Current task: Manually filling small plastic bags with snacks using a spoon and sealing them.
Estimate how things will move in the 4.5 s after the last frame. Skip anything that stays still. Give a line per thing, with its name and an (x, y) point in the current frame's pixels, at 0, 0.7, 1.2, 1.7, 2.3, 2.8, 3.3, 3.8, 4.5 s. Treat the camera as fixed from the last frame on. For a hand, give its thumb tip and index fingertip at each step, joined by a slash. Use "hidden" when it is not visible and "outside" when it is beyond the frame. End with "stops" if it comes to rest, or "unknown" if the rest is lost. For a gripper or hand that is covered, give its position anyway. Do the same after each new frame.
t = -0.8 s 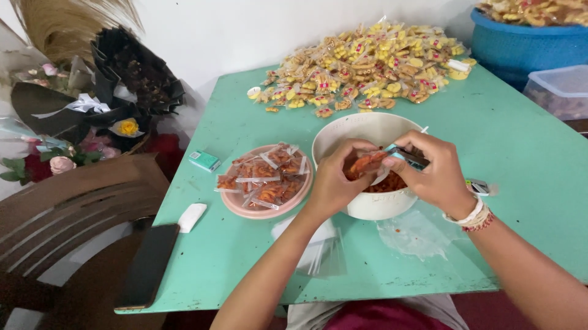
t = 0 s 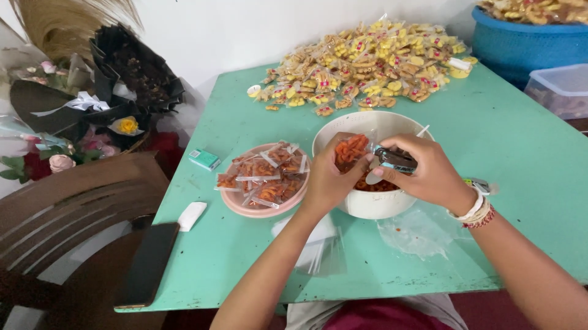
small clear bag of orange snacks: (352, 151) (348, 148) (354, 154) (358, 157) (362, 160) (347, 147) (316, 131) hidden hidden
small teal and metal stapler: (395, 159) (396, 157) (392, 161) (393, 163) (393, 165) (406, 144) (339, 263) (348, 255) (332, 245)
left hand: (373, 158)/(363, 141) (369, 157)/(357, 133) (372, 160)/(361, 129) (374, 163)/(370, 132) (370, 170)/(373, 134) (366, 156)/(357, 124) (322, 130)/(324, 122) (251, 166)/(259, 150) (267, 167)/(271, 148)
right hand: (370, 170)/(378, 146) (375, 163)/(380, 142) (370, 173)/(378, 148) (366, 175)/(378, 159) (366, 175)/(382, 163) (381, 149)/(395, 125) (331, 271)/(332, 243) (337, 264)/(337, 241) (331, 249)/(324, 241)

